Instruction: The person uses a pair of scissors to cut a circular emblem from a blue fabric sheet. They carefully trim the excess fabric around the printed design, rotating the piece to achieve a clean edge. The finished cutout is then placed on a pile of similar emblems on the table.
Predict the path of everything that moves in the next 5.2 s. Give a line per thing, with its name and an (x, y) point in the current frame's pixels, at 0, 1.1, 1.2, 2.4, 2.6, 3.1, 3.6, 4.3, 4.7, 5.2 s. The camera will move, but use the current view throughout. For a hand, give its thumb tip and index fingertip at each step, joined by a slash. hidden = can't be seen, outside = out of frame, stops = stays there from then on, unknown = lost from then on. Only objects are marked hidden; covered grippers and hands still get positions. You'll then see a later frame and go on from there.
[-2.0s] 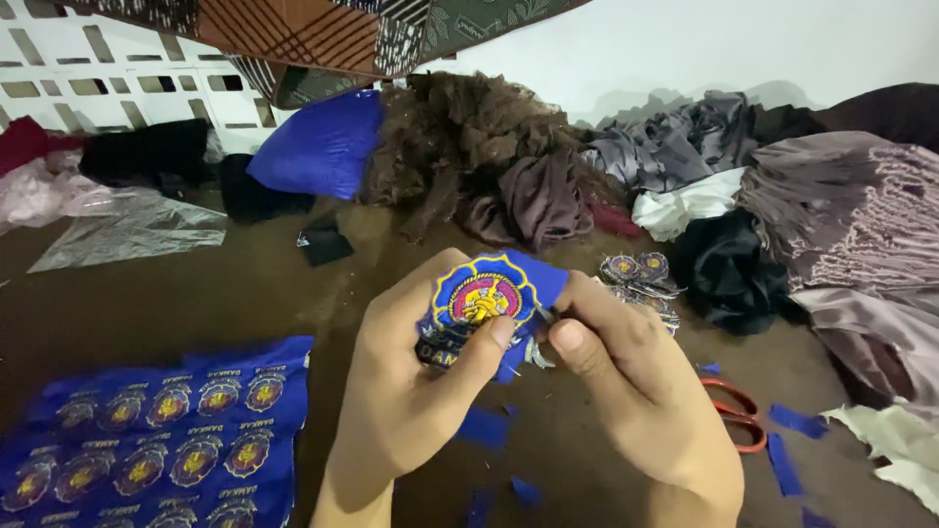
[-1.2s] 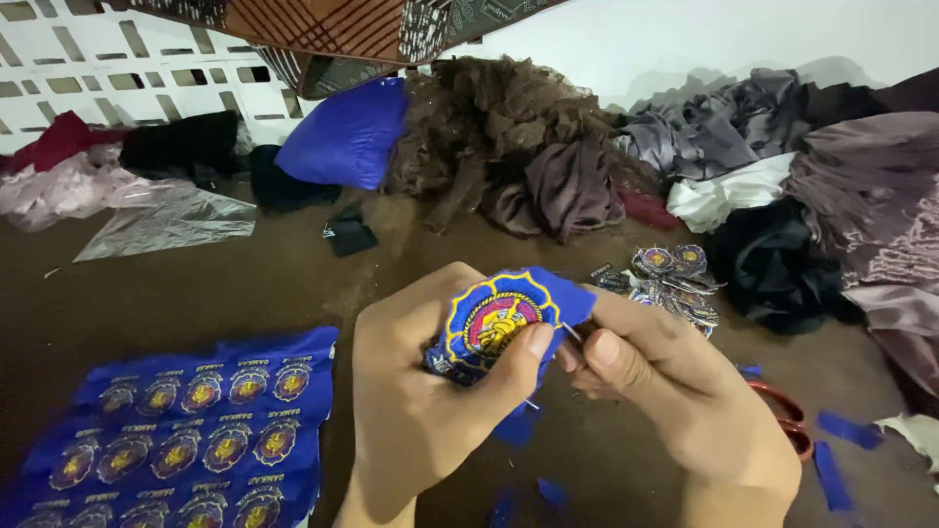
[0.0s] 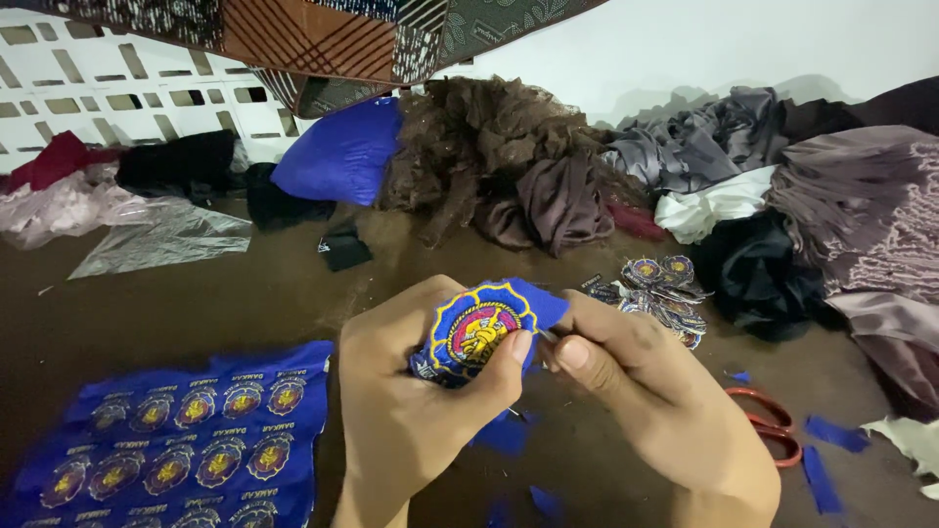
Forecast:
blue embroidered emblem patch: (481, 334) (499, 336) (499, 335) (489, 326) (489, 330) (492, 331) (488, 341) (488, 342) (496, 350) (486, 356)
small metal thread snips: (549, 337) (563, 322) (563, 321) (554, 319) (554, 321) (559, 322) (549, 330) (557, 325) (552, 328) (548, 329)
left hand: (522, 330)/(485, 360) (536, 323)/(529, 302) (536, 325)/(529, 302) (520, 310)/(515, 282) (521, 312)/(517, 285) (529, 315)/(531, 299) (518, 321)/(528, 316) (526, 324)/(523, 293) (524, 325)/(519, 311) (523, 330)/(518, 325)
right hand: (560, 345)/(552, 370) (559, 330)/(585, 360) (559, 328)/(588, 361) (550, 332)/(570, 353) (554, 327)/(570, 355) (559, 331)/(587, 369) (553, 340)/(577, 363) (558, 336)/(585, 365) (560, 335)/(586, 374) (550, 341)/(584, 373)

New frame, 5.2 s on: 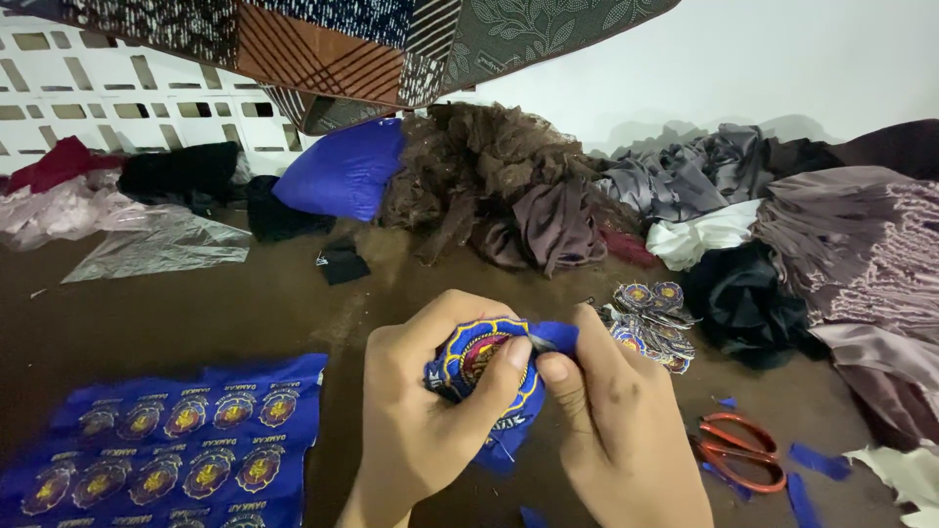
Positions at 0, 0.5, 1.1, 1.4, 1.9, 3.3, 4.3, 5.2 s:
blue embroidered emblem patch: (487, 367) (482, 370) (499, 374) (504, 371) (482, 349) (491, 301) (491, 327) (494, 330)
small metal thread snips: (544, 345) (542, 345) (549, 341) (556, 337) hidden (561, 333) (515, 382) (519, 387)
small blue fabric scrap: (556, 334) (554, 333) (566, 332) (569, 331) (670, 296) hidden hidden hidden
left hand: (523, 343)/(518, 339) (519, 343)/(515, 341) (532, 348)/(535, 350) (536, 346)/(536, 345) (498, 321)/(502, 307) (479, 299)/(472, 312) (484, 317)/(487, 310) (491, 320)/(486, 320)
right hand: (546, 357)/(577, 388) (539, 359)/(571, 389) (550, 351)/(569, 389) (562, 345)/(580, 391) (667, 310)/(624, 325) (549, 358)/(527, 323) (532, 386)/(518, 433) (532, 390)/(521, 437)

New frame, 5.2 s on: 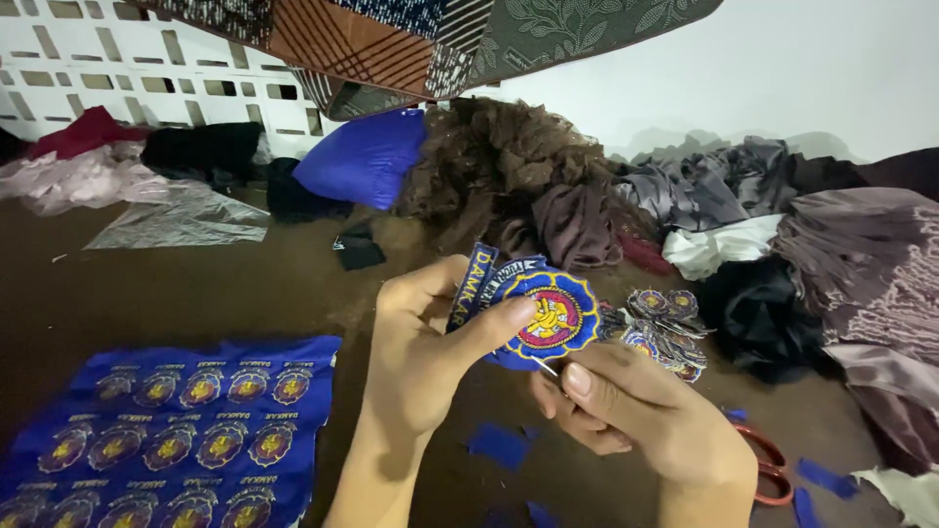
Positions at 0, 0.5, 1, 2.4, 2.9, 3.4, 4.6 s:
blue embroidered emblem patch: (533, 312) (533, 312) (534, 313) (533, 342) stops
small metal thread snips: (550, 371) (551, 373) (549, 373) (529, 403) (528, 397) (525, 404) (525, 395)
left hand: (532, 302)/(525, 303) (531, 303)/(528, 293) (528, 305)/(522, 297) (529, 333)/(494, 340) (527, 340)/(522, 327) (527, 340)/(531, 328) (539, 342)/(495, 363)
right hand: (565, 374)/(547, 420) (568, 372)/(554, 423) (562, 370)/(559, 425) (545, 409)/(511, 422) (543, 411)/(534, 439) (542, 418)/(515, 433) (543, 402)/(516, 421)

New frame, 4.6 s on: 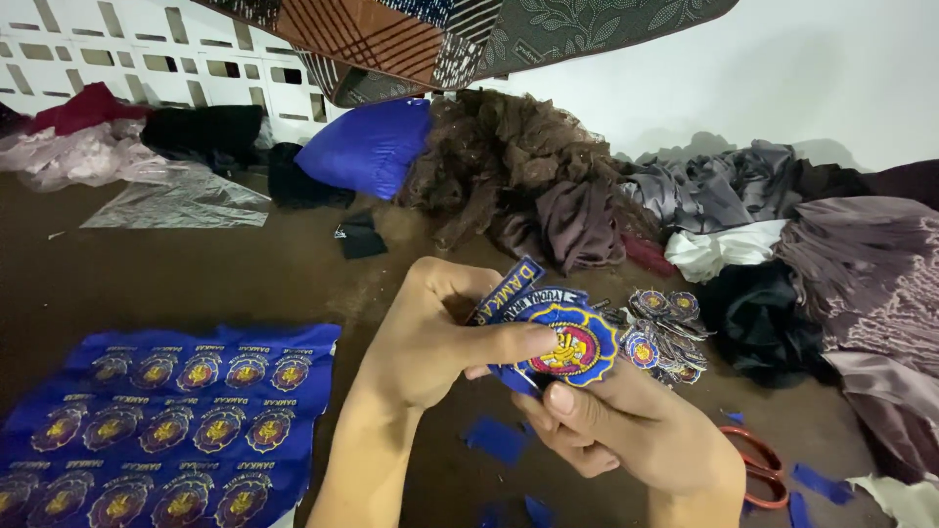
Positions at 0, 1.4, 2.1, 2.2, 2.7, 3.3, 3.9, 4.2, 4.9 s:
blue embroidered emblem patch: (555, 337) (551, 379) (552, 369) (553, 369) (548, 350) (554, 348) stops
small metal thread snips: (534, 387) (520, 411) (517, 401) (518, 401) (520, 387) (524, 384) (529, 386) stops
left hand: (555, 333)/(509, 353) (544, 386)/(511, 381) (545, 372)/(516, 369) (545, 370)/(517, 370) (542, 344)/(516, 352) (550, 341)/(488, 363) (555, 347)/(499, 363) stops
right hand: (552, 394)/(523, 412) (535, 423)/(535, 451) (538, 411)/(522, 436) (538, 413)/(514, 424) (536, 393)/(529, 427) (545, 394)/(536, 424) (548, 394)/(537, 425) (548, 386)/(575, 410) (560, 384)/(526, 354)

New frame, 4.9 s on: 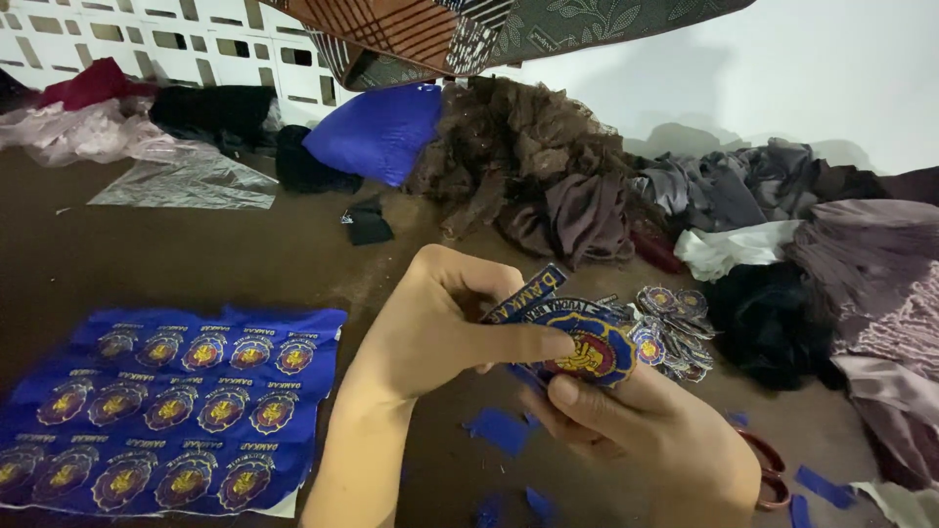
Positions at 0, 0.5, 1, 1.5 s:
left hand: (571, 339)/(512, 353) (570, 339)/(511, 350) (566, 334)/(521, 344) (563, 327)/(533, 337)
right hand: (568, 380)/(534, 347) (557, 374)/(549, 425) (553, 376)/(566, 421) (556, 371)/(555, 420)

